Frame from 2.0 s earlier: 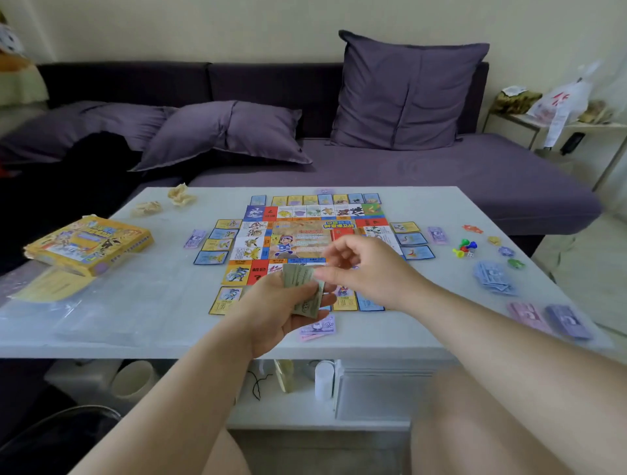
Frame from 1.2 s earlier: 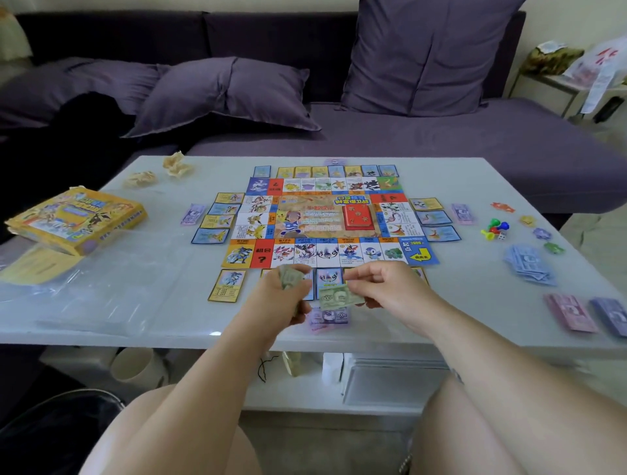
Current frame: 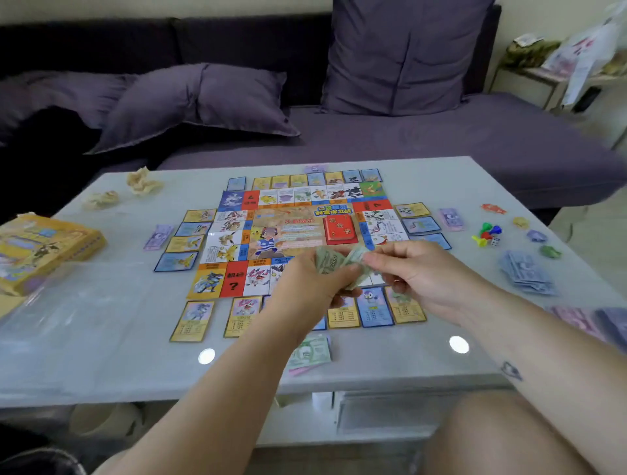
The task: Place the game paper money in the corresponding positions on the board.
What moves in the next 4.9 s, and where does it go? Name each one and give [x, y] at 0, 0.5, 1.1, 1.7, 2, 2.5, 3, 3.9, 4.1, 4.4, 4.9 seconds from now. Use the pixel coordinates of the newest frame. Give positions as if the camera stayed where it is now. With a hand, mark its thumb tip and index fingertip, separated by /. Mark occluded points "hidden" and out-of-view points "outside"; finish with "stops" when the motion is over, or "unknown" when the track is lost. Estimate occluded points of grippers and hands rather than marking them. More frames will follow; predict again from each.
stack of green play money: [330, 261] [401, 214] [361, 186] [250, 152] [249, 161] [210, 157] [9, 237] [112, 240] [178, 246] [337, 228] [586, 240]
green play banknote: [357, 259] [458, 206] [455, 218] stops
green play banknote: hidden hidden [377, 192] [316, 161] [315, 168] stops
green play banknote: hidden hidden hidden hidden hidden [229, 156] [147, 212] [154, 234] stops
left hand: [361, 264]/[354, 256] [403, 204]/[415, 205] [379, 192]/[375, 190] [264, 151]/[264, 146] [257, 151]/[264, 151] [239, 163]/[242, 160] [57, 216]/[43, 206] [116, 233]/[113, 200] [194, 225]/[197, 183] [348, 220]/[374, 218] [580, 240]/[626, 237]
right hand: [359, 259]/[358, 263] [453, 194]/[452, 192] [366, 187]/[378, 195] [320, 153]/[318, 156] [313, 154]/[320, 156] [224, 160]/[237, 166] [143, 196]/[147, 198] [127, 213]/[119, 214] [189, 222]/[173, 213] [347, 206]/[324, 189] [569, 272]/[541, 199]

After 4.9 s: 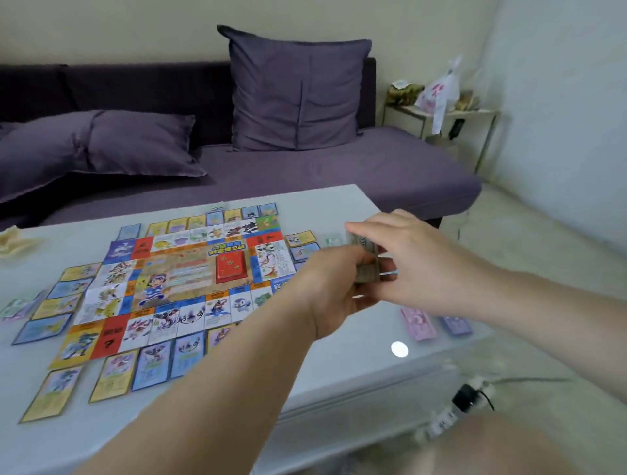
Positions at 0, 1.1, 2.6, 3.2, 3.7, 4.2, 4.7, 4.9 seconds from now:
stack of green play money: [365, 260] [430, 284] stops
stack of blue play money: [391, 286] [391, 286] [387, 292] [340, 269] [196, 327] [177, 363] [186, 337] [173, 336]
left hand: [371, 258]/[390, 254] [390, 271]/[398, 255] [392, 296]/[382, 266] [345, 273]/[344, 254] [197, 308]/[214, 301] [192, 333]/[196, 336] [192, 325]/[211, 314] [186, 336]/[204, 331]
right hand: [365, 285]/[342, 229] [429, 278]/[425, 268] [387, 276]/[375, 270] [341, 268]/[329, 248] [187, 330]/[181, 296] [158, 392]/[131, 316] [173, 356]/[151, 321] [148, 367]/[147, 304]

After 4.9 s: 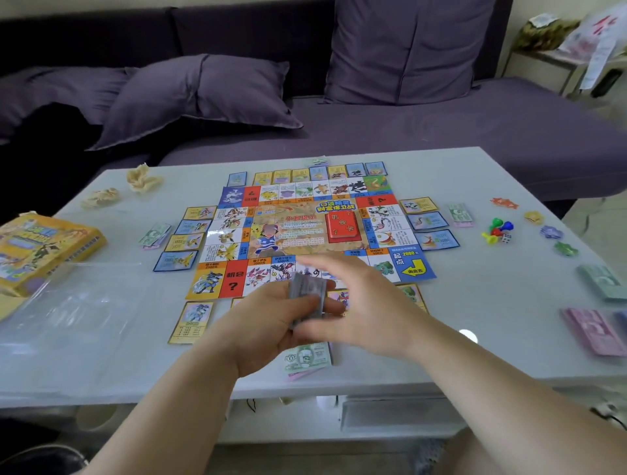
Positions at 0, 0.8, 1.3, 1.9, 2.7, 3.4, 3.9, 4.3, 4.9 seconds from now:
stack of blue play money: [309, 295] [233, 294] [240, 299] [307, 265] [385, 190] [264, 162] [244, 165] [152, 198] outside
blue play banknote: hidden hidden hidden [338, 253] [458, 213] stops
blue play banknote: hidden hidden hidden hidden hidden hidden hidden [151, 183] [128, 229]
left hand: [322, 297]/[339, 294] [242, 270]/[257, 272] [247, 289]/[264, 273] [338, 262]/[332, 256] [394, 191]/[392, 189] [280, 161]/[280, 161] [253, 165]/[258, 162] [180, 190]/[184, 188] [16, 231]/[2, 220]
right hand: [294, 324]/[289, 256] [311, 329]/[305, 328] [308, 335]/[317, 337] [337, 256]/[341, 270] [412, 167]/[414, 180] [326, 146]/[332, 133] [285, 131]/[288, 140] [172, 193]/[181, 192] [134, 206]/[149, 201]

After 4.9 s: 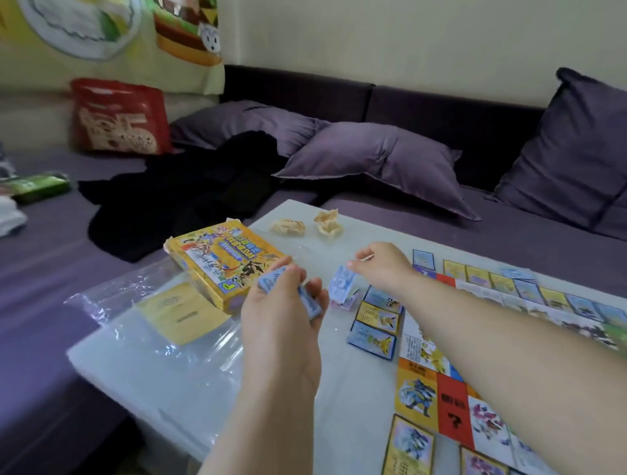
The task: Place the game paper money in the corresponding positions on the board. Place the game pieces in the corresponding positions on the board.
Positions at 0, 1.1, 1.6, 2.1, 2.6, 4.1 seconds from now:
stack of blue play money: [290, 292] outside outside outside outside outside
blue play banknote: [341, 284] [334, 296] stops
left hand: [295, 266]/[295, 253] outside outside outside outside outside
right hand: [346, 258]/[354, 256] outside outside outside outside outside

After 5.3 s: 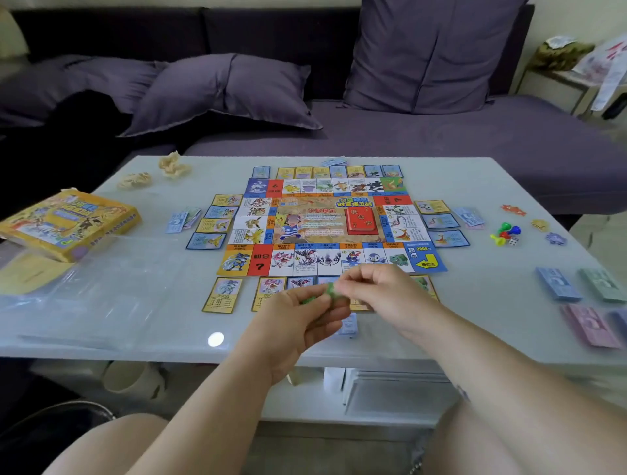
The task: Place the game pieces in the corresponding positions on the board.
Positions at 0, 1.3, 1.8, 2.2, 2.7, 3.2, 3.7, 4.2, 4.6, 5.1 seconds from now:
bunch of green star tokens: [313, 301] hidden [406, 189] [344, 177] [283, 164] [277, 163] [277, 160] hidden hidden hidden
green star token: [332, 290] [337, 329] hidden hidden hidden hidden hidden hidden hidden hidden
green star token: hidden hidden hidden [347, 171] [334, 155] hidden hidden hidden hidden hidden
left hand: [329, 297]/[342, 287] [412, 202]/[421, 202] [404, 194]/[417, 192] [344, 176]/[352, 174] [293, 157]/[302, 154] [287, 157]/[295, 153] [286, 154]/[294, 151] [284, 150]/[291, 155] [204, 181]/[217, 189] [105, 207]/[112, 196]
right hand: [330, 281]/[333, 288] [459, 202]/[459, 203] [421, 174]/[419, 186] [348, 171]/[349, 171] [339, 153]/[337, 154] [324, 162]/[329, 156] [326, 157]/[331, 160] [287, 135]/[287, 146] [209, 188]/[211, 190] [147, 203]/[139, 194]

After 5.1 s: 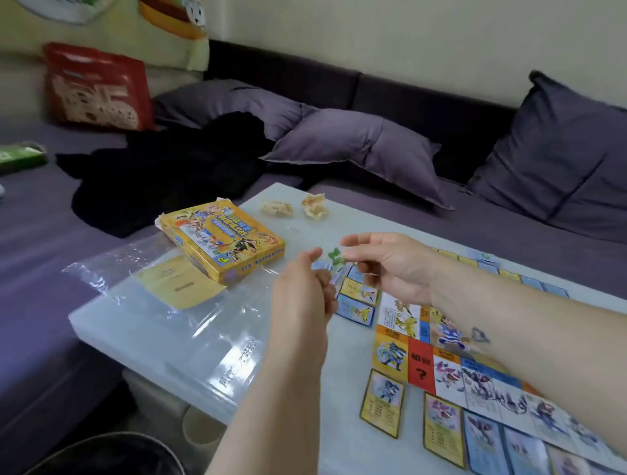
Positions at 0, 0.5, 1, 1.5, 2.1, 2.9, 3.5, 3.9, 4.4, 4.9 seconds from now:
bunch of green star tokens: hidden [277, 262] [288, 261] [338, 274] outside outside outside stops
green star token: [336, 257] [326, 267] [326, 267] [326, 267] [326, 267] hidden hidden hidden hidden hidden
left hand: [310, 255]/[325, 248] [270, 254]/[264, 229] [279, 255]/[274, 231] [335, 260]/[337, 232] outside outside outside outside outside outside
right hand: [339, 260]/[338, 249] [318, 255]/[332, 244] [319, 267]/[322, 249] [364, 241]/[360, 252] outside outside outside outside outside outside

